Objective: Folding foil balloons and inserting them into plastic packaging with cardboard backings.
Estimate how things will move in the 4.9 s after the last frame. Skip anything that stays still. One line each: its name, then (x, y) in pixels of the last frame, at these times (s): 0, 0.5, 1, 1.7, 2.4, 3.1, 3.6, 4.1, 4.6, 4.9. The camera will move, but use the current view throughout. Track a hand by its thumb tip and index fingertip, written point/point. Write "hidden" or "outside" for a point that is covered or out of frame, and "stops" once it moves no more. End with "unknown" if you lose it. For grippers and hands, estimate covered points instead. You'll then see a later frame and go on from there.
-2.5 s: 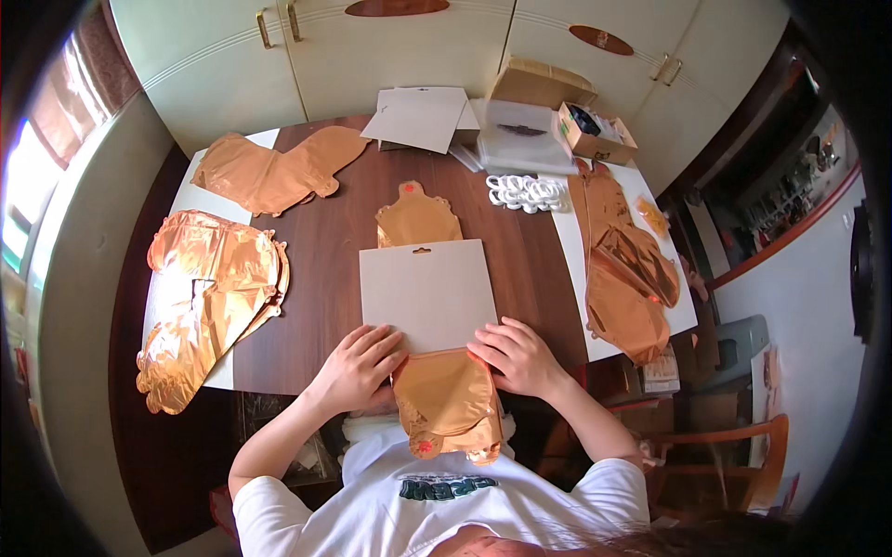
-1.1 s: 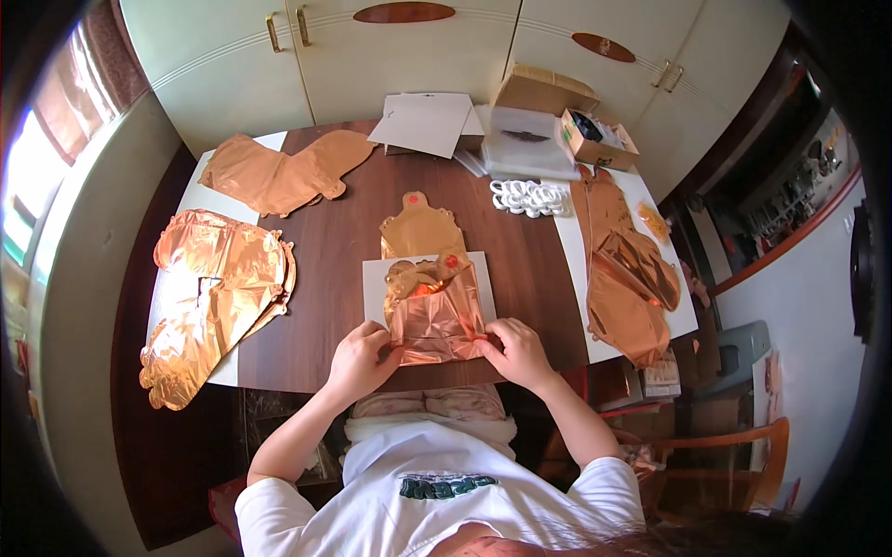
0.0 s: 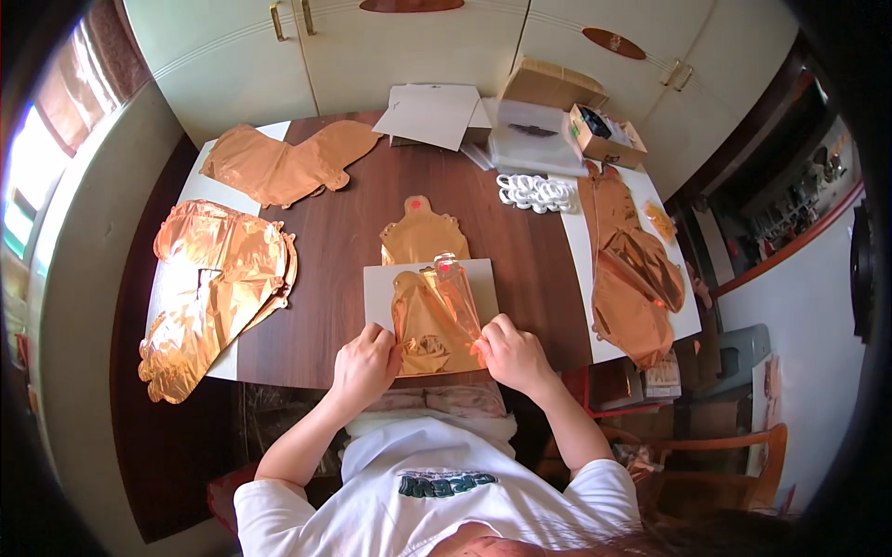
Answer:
left hand: (398, 347)/(388, 349) (399, 343)/(387, 346) (412, 364)/(404, 353) (456, 422)/(461, 366) unknown
right hand: (476, 344)/(489, 339) (476, 340)/(490, 332) (477, 338)/(483, 303) (478, 346)/(487, 315) (469, 359)/(489, 319) (471, 351)/(488, 318) (467, 333)/(483, 297) (456, 292)/(466, 244) (438, 342)/(428, 313) (443, 341)/(443, 293)

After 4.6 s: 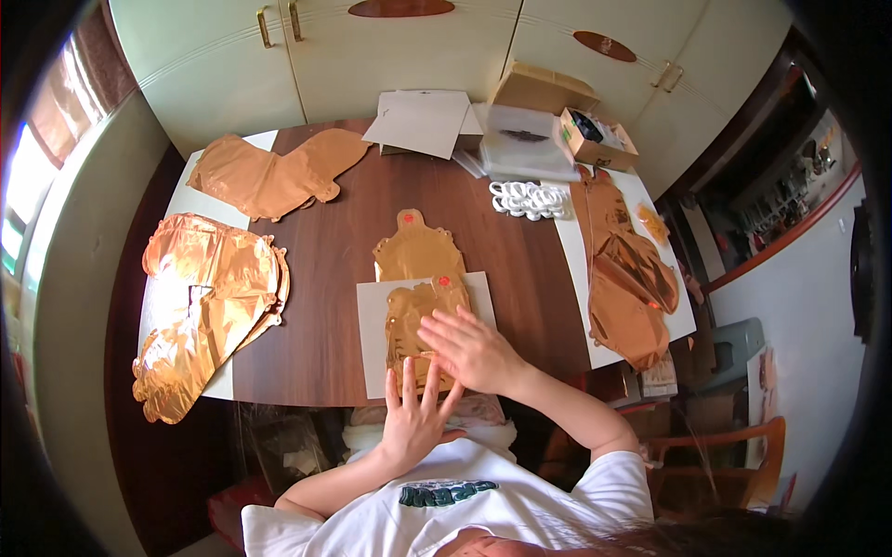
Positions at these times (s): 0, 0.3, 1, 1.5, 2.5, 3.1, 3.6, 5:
copper foil balloon stack: (422, 304) (421, 307) (429, 307) (430, 309) (426, 292) (425, 284) (420, 280) (435, 260)
printed FALL cardboard backing: (426, 334) (426, 334) (430, 334) (435, 318) (449, 400) (441, 382) (443, 377) (441, 357)
left hand: (461, 432)/(462, 379) (461, 434)/(462, 379) (461, 434)/(463, 378) (461, 433)/(465, 375) (421, 425)/(413, 388) (449, 411)/(445, 364) (454, 404)/(446, 361) (463, 380)/(451, 338)
right hand: (436, 353)/(425, 324) (441, 352)/(439, 304) (458, 282)/(477, 265) (477, 264)/(476, 255) (520, 428)/(522, 431) (493, 426)/(485, 416) (458, 295)/(454, 262) (385, 289)/(381, 270)

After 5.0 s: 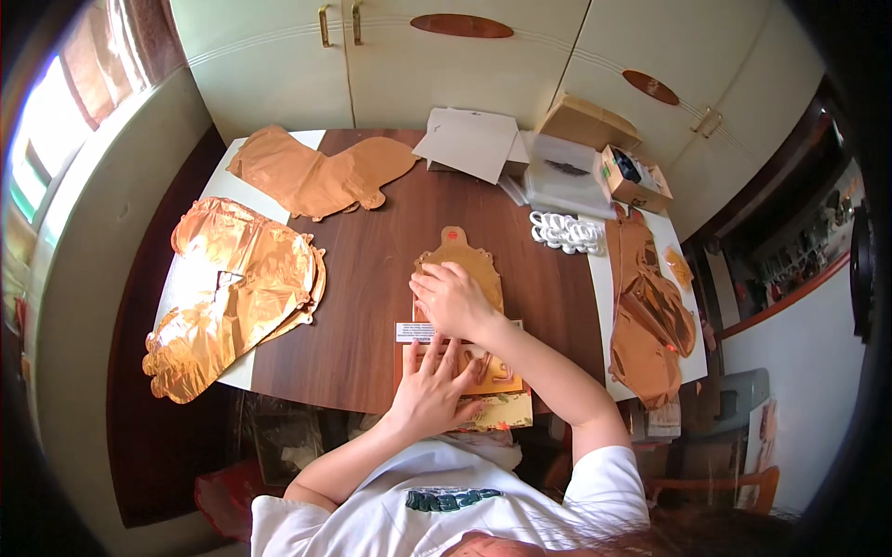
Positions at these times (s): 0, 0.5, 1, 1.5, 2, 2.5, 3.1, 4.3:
copper foil balloon stack: (470, 281) (453, 288) (454, 286) (457, 285) (457, 280) (447, 303) (455, 360) (465, 356)
left hand: (481, 401)/(475, 359) (481, 401)/(481, 358) (480, 402)/(482, 358) (479, 401)/(481, 357) (476, 400)/(480, 357) (478, 400)/(480, 357) (463, 408)/(462, 370) unknown
right hand: (417, 304)/(414, 284) (471, 281)/(486, 240) (478, 290)/(481, 287) (486, 314)/(484, 298) (483, 312)/(480, 298) (478, 317)/(482, 311) (485, 360)/(474, 353) (478, 388)/(468, 357)

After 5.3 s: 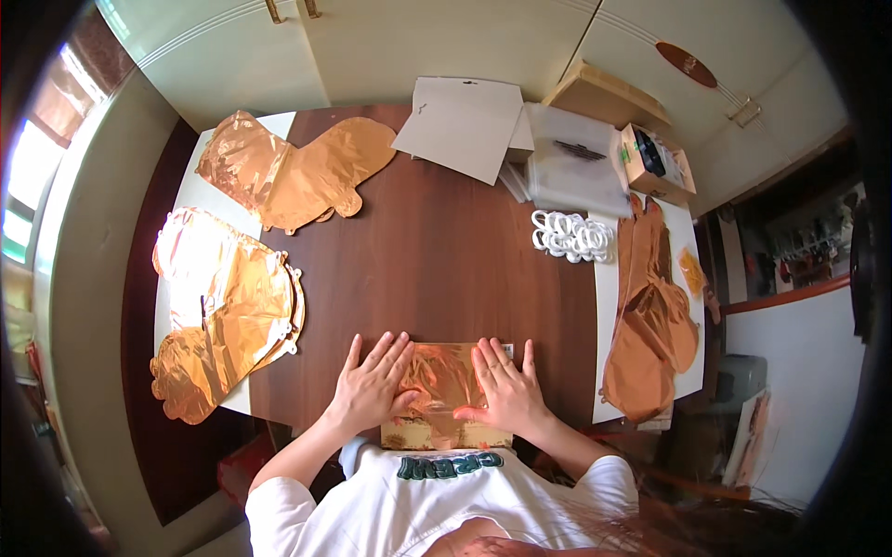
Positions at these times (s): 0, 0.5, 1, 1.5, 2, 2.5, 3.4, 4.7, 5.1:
copper foil balloon stack: (443, 383) (450, 390) (453, 393) (445, 388) (442, 378) (444, 376) (463, 373) (457, 367) (451, 366)
left hand: (417, 394)/(408, 344) (451, 385)/(462, 334) (448, 380)/(472, 344) (457, 384)/(474, 345) (457, 385)/(475, 344) (458, 388)/(476, 343) (453, 385)/(478, 360) (447, 409)/(475, 392) (442, 432)/(469, 401)
right hand: (457, 413)/(479, 348) (457, 415)/(480, 344) (451, 427)/(466, 373) (455, 401)/(464, 381) (453, 405)/(461, 394) (463, 400)/(466, 400) (446, 442)/(455, 408) (480, 372)/(474, 336) (472, 394)/(474, 335)

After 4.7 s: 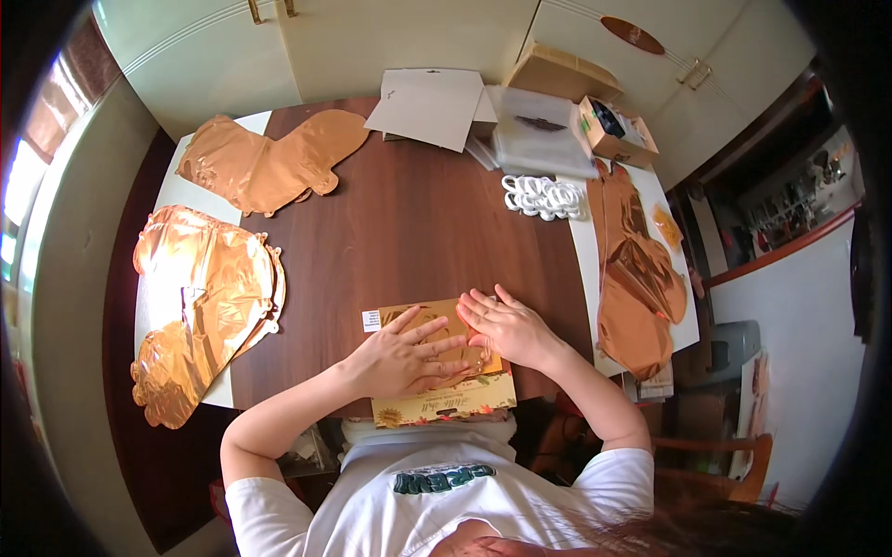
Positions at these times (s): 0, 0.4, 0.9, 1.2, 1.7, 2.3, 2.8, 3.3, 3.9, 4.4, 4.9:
copper foil balloon stack: (446, 338) (440, 338) (443, 338) (445, 342) (440, 341) (445, 336) (447, 339) (434, 337) (421, 340) (427, 341) (428, 365)
printed FALL cardboard backing: (439, 369) (440, 367) (439, 368) (438, 366) (439, 365) (441, 362) (441, 363) (437, 360) (438, 361) (346, 420) (383, 289)
left hand: (440, 384)/(467, 362) (438, 409)/(463, 373) (437, 420)/(467, 370) (448, 382)/(440, 315) (429, 401)/(415, 329) (438, 338)/(442, 291) (438, 366)/(436, 310) (430, 417)/(437, 370) (423, 415)/(445, 383) (284, 452)/(296, 441) (355, 334)/(381, 309)
right hand: (471, 343)/(459, 305) (465, 367)/(459, 304) stops

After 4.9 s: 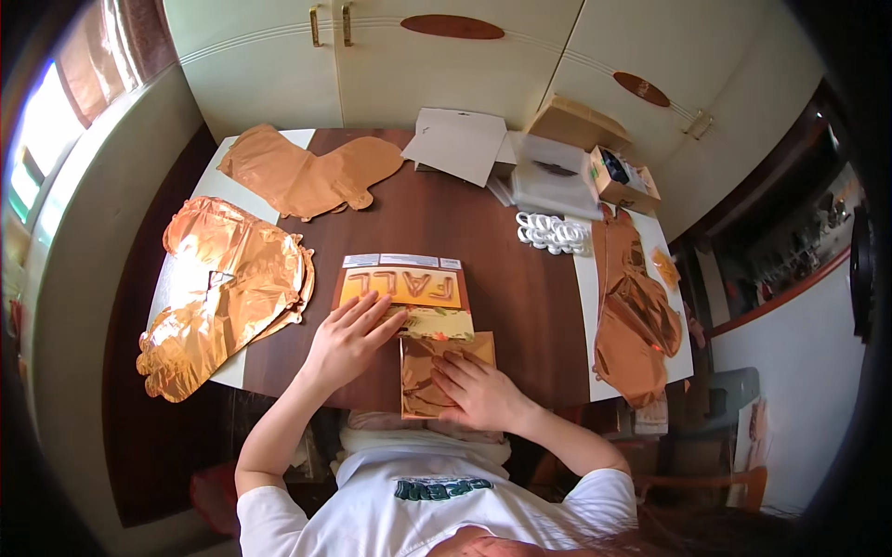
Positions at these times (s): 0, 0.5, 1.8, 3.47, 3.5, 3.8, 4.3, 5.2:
copper foil balloon stack: (436, 373) (450, 391) (453, 337) (430, 348) (430, 348) (425, 355) (421, 354) (421, 376)
printed FALL cardboard backing: (404, 298) (400, 279) (446, 332) (426, 352) (426, 352) (425, 359) stops
left hand: (375, 333)/(403, 312) (347, 277)/(351, 262) (457, 401)/(459, 355) (404, 385)/(411, 346) (404, 383)/(409, 344) (422, 393)/(393, 334) (422, 412)/(384, 340) (415, 400)/(388, 345)
right hand: (443, 415)/(437, 375) (469, 422)/(451, 404) (460, 325)/(447, 313) (489, 362)/(485, 342) (487, 372)/(483, 353) (474, 354)/(467, 322) (450, 354)/(436, 303) (476, 394)/(425, 320)

